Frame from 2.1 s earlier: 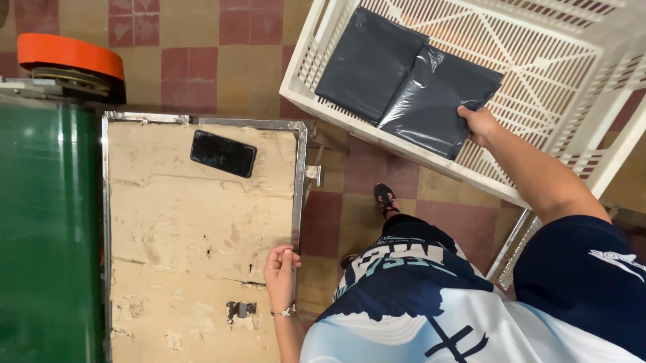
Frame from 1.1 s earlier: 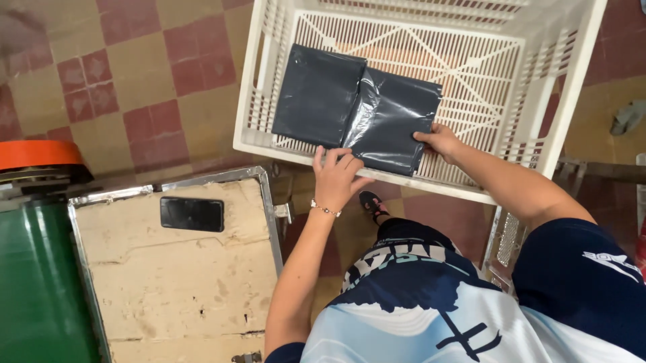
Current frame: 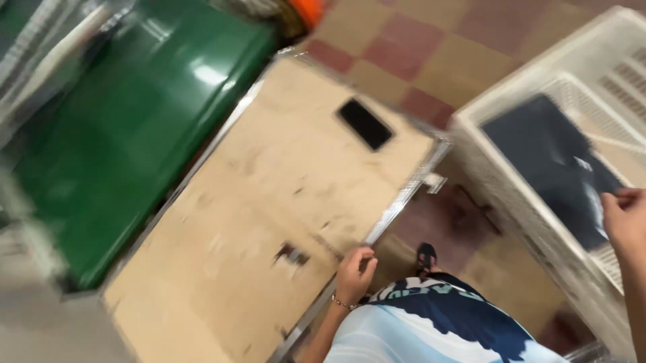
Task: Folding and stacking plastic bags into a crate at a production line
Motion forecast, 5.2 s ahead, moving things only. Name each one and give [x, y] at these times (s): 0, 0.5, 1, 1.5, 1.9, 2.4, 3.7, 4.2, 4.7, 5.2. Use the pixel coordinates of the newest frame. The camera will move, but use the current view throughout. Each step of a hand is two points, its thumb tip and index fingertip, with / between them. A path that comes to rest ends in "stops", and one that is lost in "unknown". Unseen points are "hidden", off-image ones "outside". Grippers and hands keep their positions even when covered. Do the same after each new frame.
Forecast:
dark grey plastic bag bundle: hidden hidden hidden hidden outside outside [163, 332] [163, 308] [162, 297] [161, 294]
left hand: [373, 259]/[373, 255] [294, 336]/[293, 331] [248, 355]/[249, 355] [232, 285]/[233, 283] [195, 230]/[195, 228] [142, 239]/[158, 231] [85, 355]/[73, 348] outside [222, 287]/[202, 281] [191, 287]/[201, 284]
right hand: [606, 193]/[618, 191] [291, 270]/[286, 247] [287, 268]/[287, 243] [287, 258]/[288, 236] [225, 197]/[229, 192] [215, 132]/[221, 139] [226, 256]/[229, 248] [261, 265]/[265, 256] [207, 221]/[221, 209] [171, 212]/[176, 204]

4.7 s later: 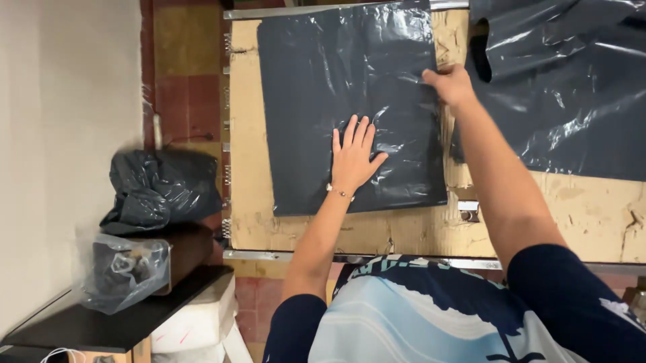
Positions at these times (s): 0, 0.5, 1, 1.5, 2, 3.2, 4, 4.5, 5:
dark grey plastic bag bundle: [351, 109] [354, 107] [348, 139] [355, 160] [368, 171] [361, 179] stops
dark grey plastic bag bundle: [560, 91] [560, 91] [560, 91] [560, 91] [560, 91] [583, 61] outside [639, 139] [533, 93]
left hand: [385, 154]/[372, 126] [365, 123]/[368, 128] [257, 97]/[305, 101] [279, 135]/[265, 123] [322, 232]/[314, 232] [503, 163]/[510, 122] [599, 269]/[634, 267] [594, 10]/[582, 22] [451, 68]/[447, 71]
right hand: [424, 71]/[439, 72] [406, 18]/[414, 12] [439, 97]/[443, 94] [433, 191]/[430, 192] [340, 231]/[334, 203] [594, 127]/[645, 122] outside outside [625, 37]/[642, 42]

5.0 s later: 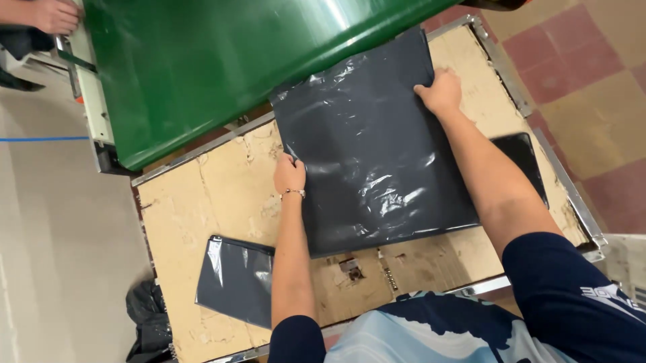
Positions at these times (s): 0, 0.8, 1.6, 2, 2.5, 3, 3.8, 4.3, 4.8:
dark grey plastic bag bundle: [238, 280] [238, 280] [238, 280] [238, 280] [238, 280] [238, 280] [255, 274] [262, 274] [323, 356]
dark grey plastic bag bundle: [371, 151] [376, 153] [384, 196] [385, 193] [429, 206] [446, 200] [261, 259] [270, 259] [319, 323]
left hand: [296, 162]/[293, 166] [387, 164]/[377, 148] [311, 197]/[289, 184] [348, 258]/[345, 255] [374, 183]/[399, 216] [395, 199]/[377, 189] [214, 274]/[204, 276] [229, 260]/[219, 257] outside
right hand: [415, 85]/[433, 81] [391, 72]/[395, 60] [471, 218]/[460, 212] [388, 266]/[373, 240] [455, 261]/[447, 266] [470, 236]/[468, 239] [274, 301]/[279, 287] [273, 304]/[284, 288] outside/[363, 318]

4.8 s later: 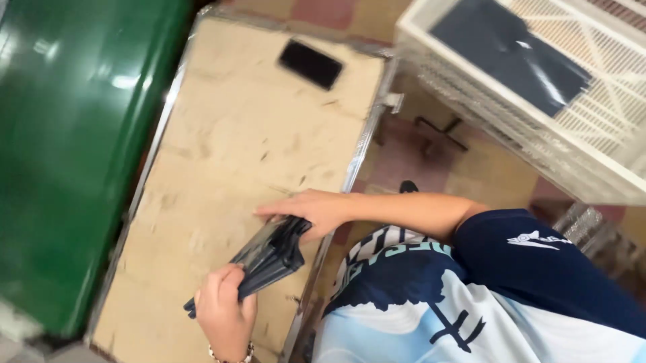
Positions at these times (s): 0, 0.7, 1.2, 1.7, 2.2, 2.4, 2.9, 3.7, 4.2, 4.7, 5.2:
dark grey plastic bag bundle: [257, 264] [523, 6] [464, 56] [472, 49] hidden hidden hidden hidden hidden hidden hidden
dark grey plastic bag bundle: [257, 258] outside [466, 51] [472, 44] hidden hidden hidden hidden hidden hidden hidden
left hand: [244, 281]/[242, 273] [413, 84]/[405, 81] [345, 139]/[343, 133] [328, 163]/[324, 159] [283, 246]/[279, 243] [269, 287]/[266, 283] [215, 308]/[213, 306] [210, 303]/[212, 305] [209, 304]/[211, 306] [212, 302]/[212, 305] [187, 285]/[188, 285]
right hand: [293, 243]/[256, 212] [558, 0]/[542, 11] [483, 56]/[480, 63] [494, 50]/[504, 48] [306, 151]/[300, 137] [269, 194]/[261, 175] [271, 193]/[264, 175] [269, 193]/[264, 176] [269, 193]/[263, 176] [273, 189]/[266, 173] [226, 164]/[225, 156]

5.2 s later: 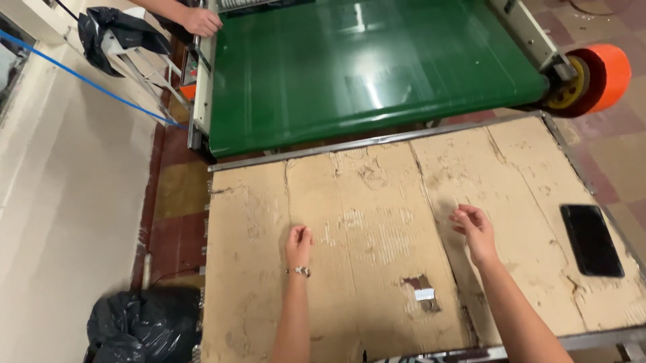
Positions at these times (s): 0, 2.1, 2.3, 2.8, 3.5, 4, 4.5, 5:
dark grey plastic bag bundle: hidden [298, 323] [300, 291] [317, 244] [315, 246] [317, 245] [331, 289] [327, 298]
left hand: [308, 227]/[307, 228] outside [233, 277]/[224, 258] [266, 332]/[258, 342] [348, 262]/[330, 240] [277, 240]/[294, 232] [263, 272]/[249, 265] [327, 272]/[310, 248]
right hand: [458, 212]/[461, 206] outside/[390, 354] [403, 300]/[399, 292] [381, 257]/[382, 254] [357, 189]/[370, 167] [347, 182]/[352, 172] [408, 301]/[396, 298] [321, 291]/[321, 259]

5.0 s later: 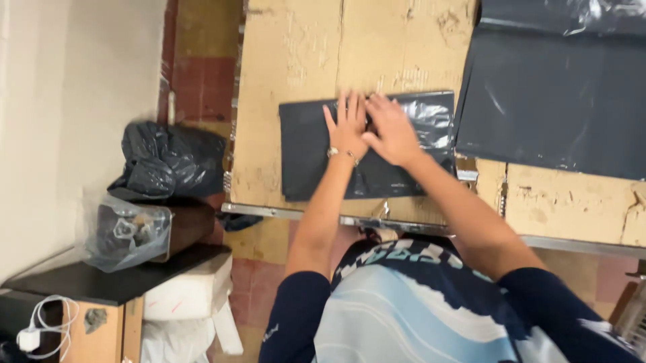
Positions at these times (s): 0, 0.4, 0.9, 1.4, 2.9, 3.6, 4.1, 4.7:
dark grey plastic bag bundle: [367, 147] [367, 146] [383, 171] [356, 158] [340, 142] stops
dark grey plastic bag bundle: [557, 89] [557, 89] [557, 89] [557, 89] [573, 164] [495, 101] [502, 98] [501, 141]
left hand: [368, 127]/[357, 96] [327, 200]/[323, 172] [342, 147]/[353, 170] [312, 143]/[298, 140] [556, 229]/[570, 223] [455, 18]/[444, 16] [550, 91]/[543, 83] [428, 75]/[433, 78]
right hand: [364, 137]/[371, 105] [383, 157]/[390, 123] [389, 207]/[395, 213] [449, 188]/[449, 178] unknown

